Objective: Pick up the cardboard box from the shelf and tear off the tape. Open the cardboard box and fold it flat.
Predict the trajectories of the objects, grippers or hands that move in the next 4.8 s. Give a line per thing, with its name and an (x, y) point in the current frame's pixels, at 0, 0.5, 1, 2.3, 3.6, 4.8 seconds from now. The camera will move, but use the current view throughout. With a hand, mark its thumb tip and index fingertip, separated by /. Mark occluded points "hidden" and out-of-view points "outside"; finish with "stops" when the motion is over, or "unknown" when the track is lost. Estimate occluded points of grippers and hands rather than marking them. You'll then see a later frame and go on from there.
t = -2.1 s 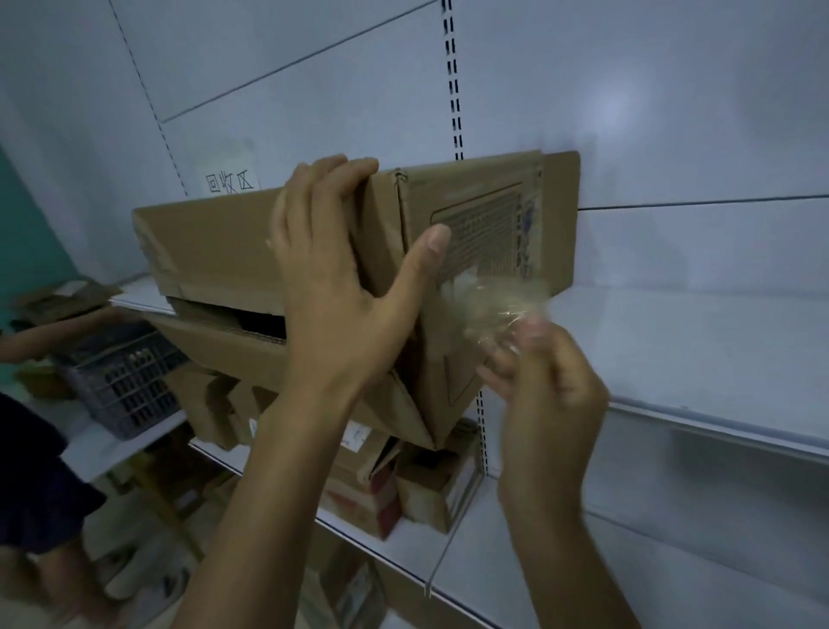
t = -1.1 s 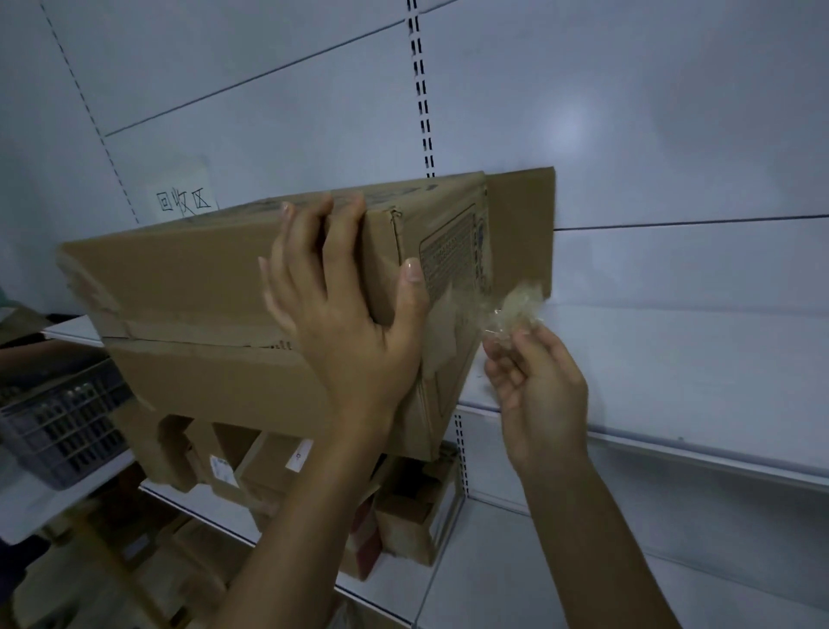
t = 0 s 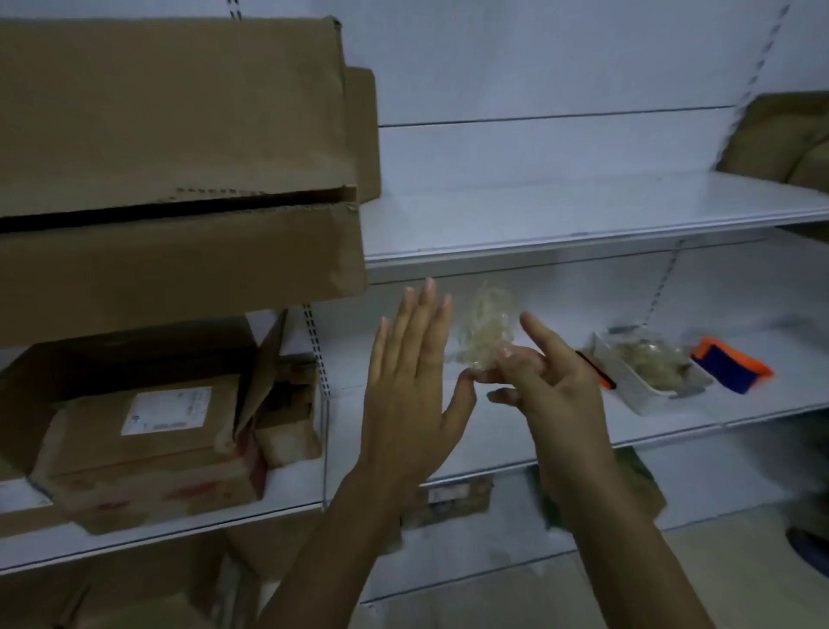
large printed cardboard box: (181, 175) (181, 175) hidden hidden (156, 174) (18, 188)
crumpled wad of clear tape: (487, 327) (669, 356) (667, 346) hidden hidden hidden
left hand: (469, 363)/(443, 293) (638, 397)/(632, 346) (701, 371)/(673, 344) (615, 393)/(600, 378) outside outside
right hand: (500, 340)/(521, 302) (670, 373)/(674, 368) (675, 339)/(678, 330) (643, 385)/(623, 362) outside outside

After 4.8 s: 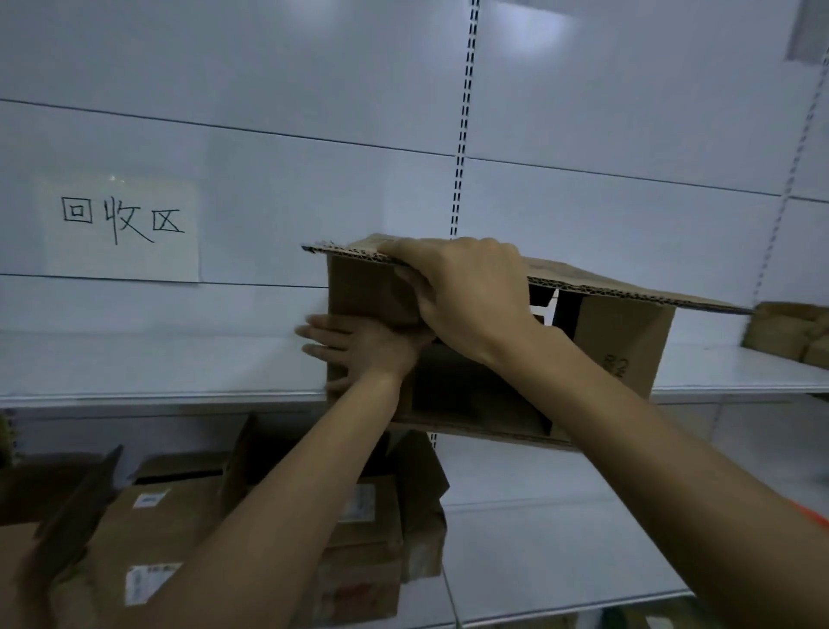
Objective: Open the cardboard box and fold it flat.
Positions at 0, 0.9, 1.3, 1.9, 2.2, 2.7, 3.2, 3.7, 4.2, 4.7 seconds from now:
large printed cardboard box: (499, 340) (542, 345) (616, 360) (627, 349) (653, 360) (682, 395) (498, 427) (100, 437) outside outside
left hand: (422, 314)/(311, 318) (484, 370)/(455, 274) (510, 361)/(495, 387) (543, 314)/(543, 284) (644, 389)/(659, 347) (594, 457)/(612, 424) (462, 533)/(440, 429) outside/(3, 507) outside outside
right hand: (404, 273)/(383, 252) (615, 255)/(600, 232) (738, 366)/outside (803, 352)/(783, 351) (828, 417)/(787, 408) (775, 433)/(752, 429) (541, 452)/(529, 453) (160, 506)/(174, 507) (36, 445)/(53, 443) (6, 433)/(41, 437)

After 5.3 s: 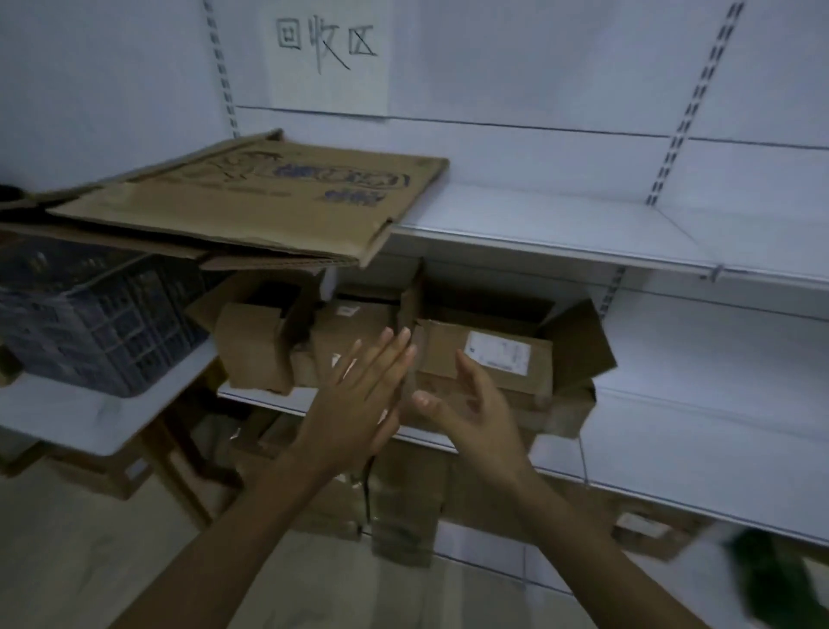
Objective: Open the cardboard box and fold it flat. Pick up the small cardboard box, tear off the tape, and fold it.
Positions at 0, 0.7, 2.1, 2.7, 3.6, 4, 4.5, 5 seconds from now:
small cardboard box: (570, 410) (570, 410) (796, 415) outside outside outside outside outside
left hand: (403, 402)/(411, 341) (576, 444)/(562, 418) (762, 411)/(741, 410) outside outside outside outside outside
right hand: (413, 393)/(453, 345) (613, 474)/(609, 449) outside outside outside outside outside outside

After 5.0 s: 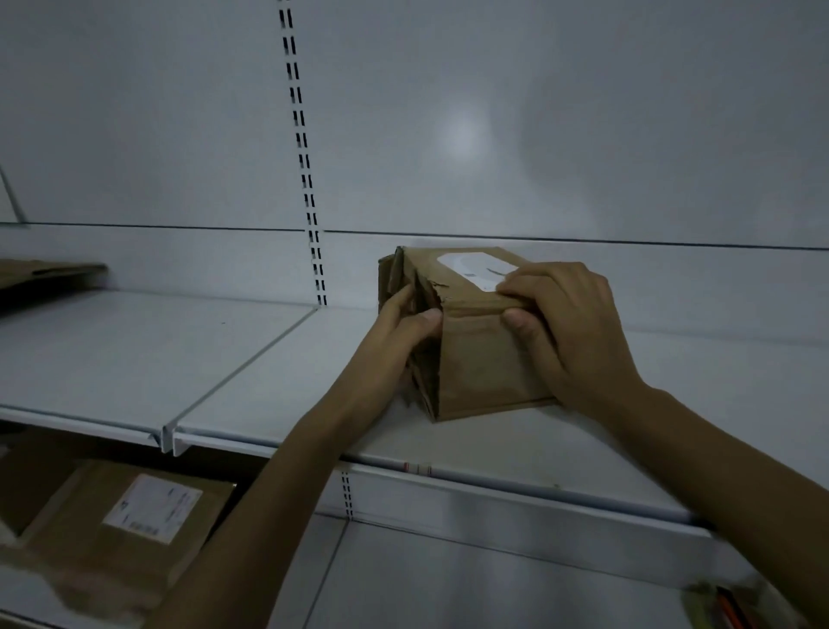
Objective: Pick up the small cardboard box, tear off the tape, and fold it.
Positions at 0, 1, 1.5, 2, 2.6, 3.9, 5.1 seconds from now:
small cardboard box: (473, 331) (421, 305) (428, 301) (411, 329) (426, 310) (418, 314) (422, 316)
short strip of clear tape: hidden (445, 293) (458, 285) (474, 328) (459, 297) stops
left hand: (447, 312)/(432, 275) (349, 301)/(380, 301) (364, 302)/(394, 296) (434, 346)/(432, 325) (387, 320)/(378, 304) (382, 322)/(366, 307) (381, 323)/(363, 301)
right hand: (513, 301)/(504, 286) (440, 360)/(455, 291) (463, 328)/(486, 280) (478, 338)/(486, 337) (482, 331)/(514, 245) (538, 302)/(527, 288) (513, 329)/(518, 288)

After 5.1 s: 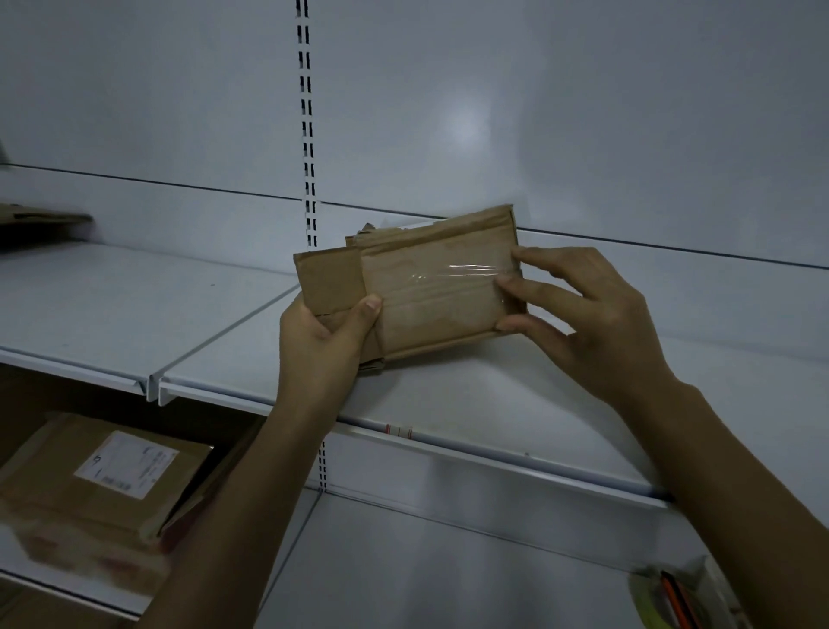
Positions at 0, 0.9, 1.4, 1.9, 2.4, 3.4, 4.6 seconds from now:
small cardboard box: (414, 288) (422, 293) (432, 297) (440, 301) (434, 304) (391, 294) (380, 297)
short strip of clear tape: (453, 279) (463, 298) (460, 308) (456, 302) (584, 276) (476, 309) (526, 296)
left hand: (375, 291)/(359, 268) (388, 294)/(374, 274) (392, 299)/(379, 274) (402, 303)/(393, 281) (394, 302)/(387, 288) (412, 277)/(385, 256) (416, 296)/(411, 275)
right hand: (500, 308)/(509, 270) (514, 291)/(505, 307) (472, 310)/(495, 314) (490, 293)/(496, 301) (613, 279)/(615, 275) (495, 289)/(469, 307) (564, 290)/(549, 292)

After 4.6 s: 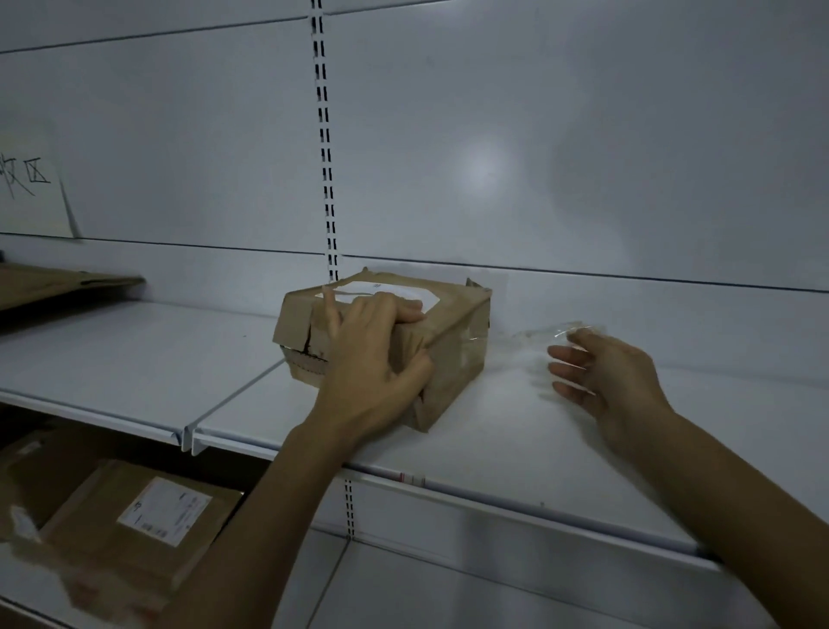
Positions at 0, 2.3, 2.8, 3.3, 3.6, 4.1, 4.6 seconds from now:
short strip of clear tape: (538, 337) hidden outside outside outside outside hidden

